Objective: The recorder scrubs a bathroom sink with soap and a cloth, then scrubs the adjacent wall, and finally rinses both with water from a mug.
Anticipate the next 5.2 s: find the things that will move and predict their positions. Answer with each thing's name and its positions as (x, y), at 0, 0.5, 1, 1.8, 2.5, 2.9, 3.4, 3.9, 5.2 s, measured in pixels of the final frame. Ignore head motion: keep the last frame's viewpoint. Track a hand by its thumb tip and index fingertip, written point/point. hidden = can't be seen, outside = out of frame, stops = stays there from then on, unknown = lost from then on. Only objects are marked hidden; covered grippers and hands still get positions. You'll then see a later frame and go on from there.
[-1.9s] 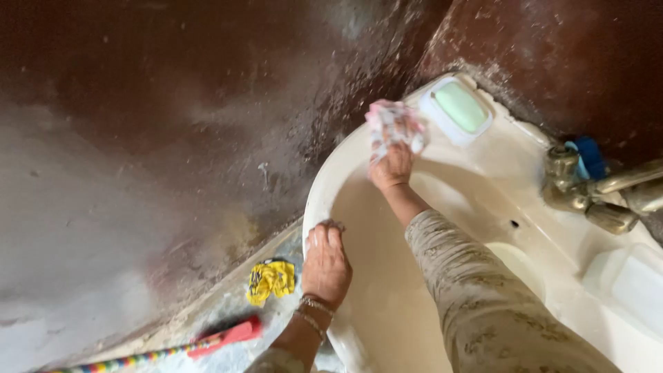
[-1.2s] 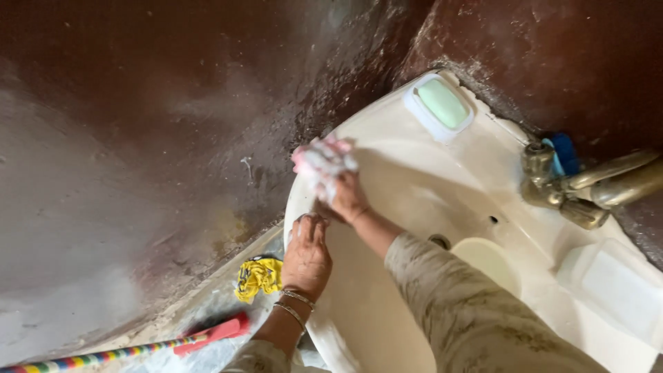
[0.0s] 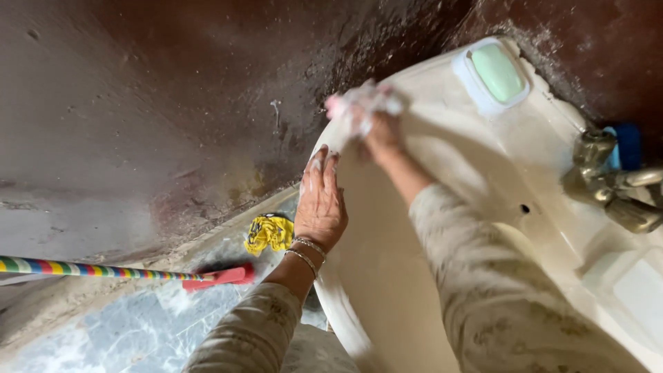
pink soapy cloth: (360, 106) (327, 239) (337, 143) (355, 187) (449, 89) (474, 112) (479, 132) (455, 152) (415, 201)
left hand: (337, 193)/(333, 155) (365, 259)/(354, 225) (361, 165)/(361, 137) (373, 212)/(364, 173) (364, 192)/(378, 151) (361, 191)/(379, 151) (358, 186)/(378, 151) (359, 182)/(379, 150) (379, 174)/(381, 146)
right hand: (351, 113)/(348, 99) (327, 268)/(316, 232) (324, 182)/(325, 143) (340, 223)/(333, 187) (427, 98)/(436, 64) (455, 125)/(468, 92) (475, 144)/(474, 116) (439, 173)/(446, 159) (399, 224)/(396, 205)

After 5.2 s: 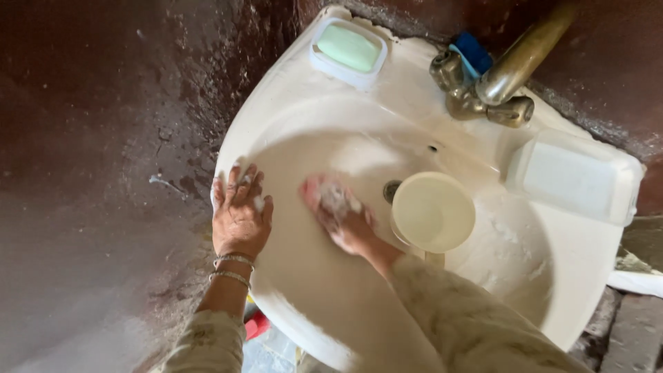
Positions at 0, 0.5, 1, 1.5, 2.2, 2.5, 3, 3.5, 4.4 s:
pink soapy cloth: (327, 197) (329, 207) (344, 219) (329, 171) (369, 187) (356, 167) (356, 160) (375, 166) (351, 218)
left hand: (269, 200)/(258, 173) (265, 199)/(257, 175) (355, 239)/(343, 211) (353, 201)/(342, 173) (388, 229)/(380, 201) (380, 201)/(374, 171) (377, 195)/(369, 169) (394, 198)/(391, 171) (375, 257)/(366, 224)
right hand: (322, 226)/(314, 208) (309, 232)/(310, 210) (381, 298)/(374, 277) (485, 321)/(482, 301) (523, 298)/(522, 276) (518, 301)/(517, 279) (523, 301)/(523, 285) (527, 300)/(522, 283) (385, 231)/(384, 215)

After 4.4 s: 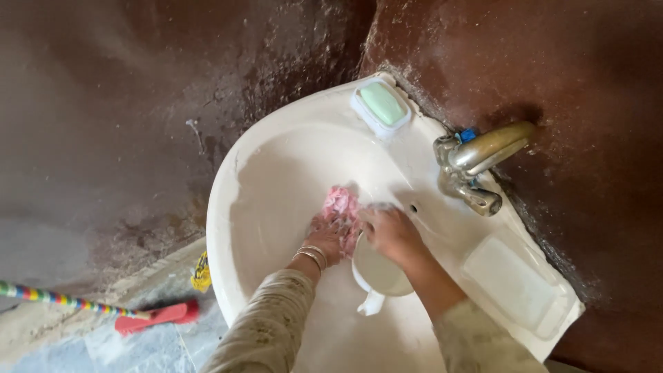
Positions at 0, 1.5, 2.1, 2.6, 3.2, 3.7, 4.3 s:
pink soapy cloth: (341, 212) (343, 191) (323, 176) (297, 141) (330, 143) (399, 185) (401, 193)
left hand: (346, 254)/(351, 225) (315, 306)/(301, 239) (311, 301)/(306, 233) (317, 300)/(310, 237) (323, 302)/(314, 235) (343, 248)/(335, 225) (391, 300)/(370, 243)
right hand: (367, 224)/(372, 213) (333, 206)/(327, 196) (325, 188)/(324, 176) (303, 165)/(302, 161) (330, 164)/(336, 161) (391, 204)/(394, 179) (396, 199)/(398, 201)

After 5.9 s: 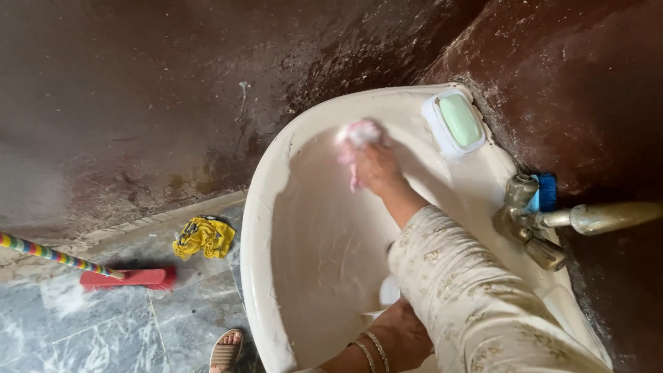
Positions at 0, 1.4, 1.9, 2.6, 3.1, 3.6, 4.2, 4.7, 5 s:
pink soapy cloth: (359, 143) (358, 124) (287, 128) (398, 84) (312, 120) (355, 100) (324, 119) (291, 272) (283, 292)
white plastic mug: (394, 293) (417, 291) outside stops
left hand: (421, 343)/(440, 317) (426, 343)/(416, 342) (344, 219)/(341, 201) (404, 114)/(396, 79) (327, 163)/(305, 127) (359, 136)/(355, 103) (330, 159)/(313, 124) (293, 320)/(288, 270) (275, 350)/(286, 303)
right hand: (361, 172)/(354, 137) (357, 111)/(341, 90) (292, 158)/(278, 123) (371, 118)/(394, 78) (294, 164)/(303, 116) (338, 122)/(356, 87) (292, 190)/(303, 126) (252, 335)/(284, 273) (247, 355)/(258, 335)

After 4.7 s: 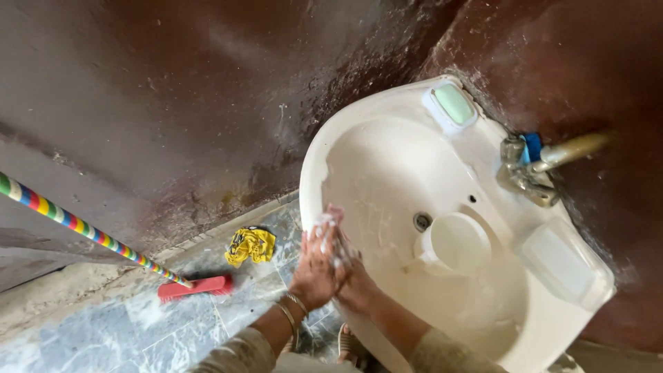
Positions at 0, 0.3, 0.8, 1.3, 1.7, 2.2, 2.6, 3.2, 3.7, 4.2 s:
pink soapy cloth: (330, 228) (327, 246) (321, 266) (360, 352) outside outside (480, 350) (403, 328) (381, 314) (443, 345)
left hand: (339, 264)/(328, 229) (331, 285)/(331, 252) (317, 296)/(325, 273) outside/(362, 340) outside outside/(403, 357) (419, 365)/(396, 354) (417, 360)/(398, 330) (416, 354)/(409, 318) (415, 353)/(398, 329)
right hand: (313, 275)/(326, 229) (311, 298)/(315, 282) (298, 310)/(308, 276) outside outside outside (477, 365)/(465, 354) (413, 354)/(407, 334) (365, 338)/(362, 308) (447, 366)/(436, 350)

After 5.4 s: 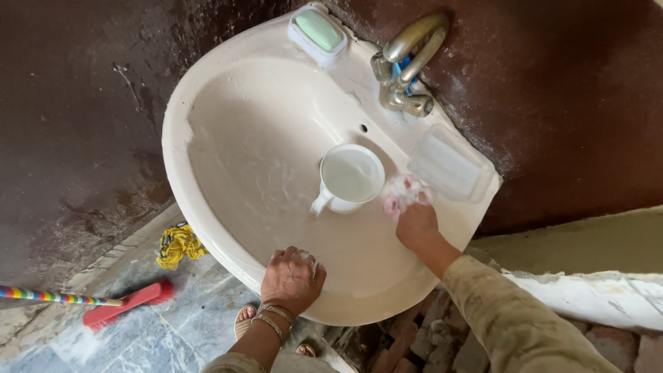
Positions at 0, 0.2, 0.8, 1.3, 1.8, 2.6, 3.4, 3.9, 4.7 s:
pink soapy cloth: (404, 193) (402, 172) (400, 253) (395, 286) (458, 232) (308, 249) (299, 165) (311, 132) (246, 106)
left hand: (321, 266)/(309, 270) (323, 266)/(311, 272) (317, 267)/(305, 274) (322, 271)/(307, 279) (322, 265)/(307, 278) (258, 241)/(255, 232) (223, 204)/(221, 203) (224, 207)/(222, 202) (228, 220)/(226, 213)
right hand: (403, 220)/(400, 203) (390, 193)/(388, 179) (397, 263)/(401, 265) (381, 308)/(383, 295) (442, 252)/(444, 231) (315, 282)/(313, 277) (281, 193)/(284, 191) (281, 153)/(291, 164) (247, 130)/(246, 110)

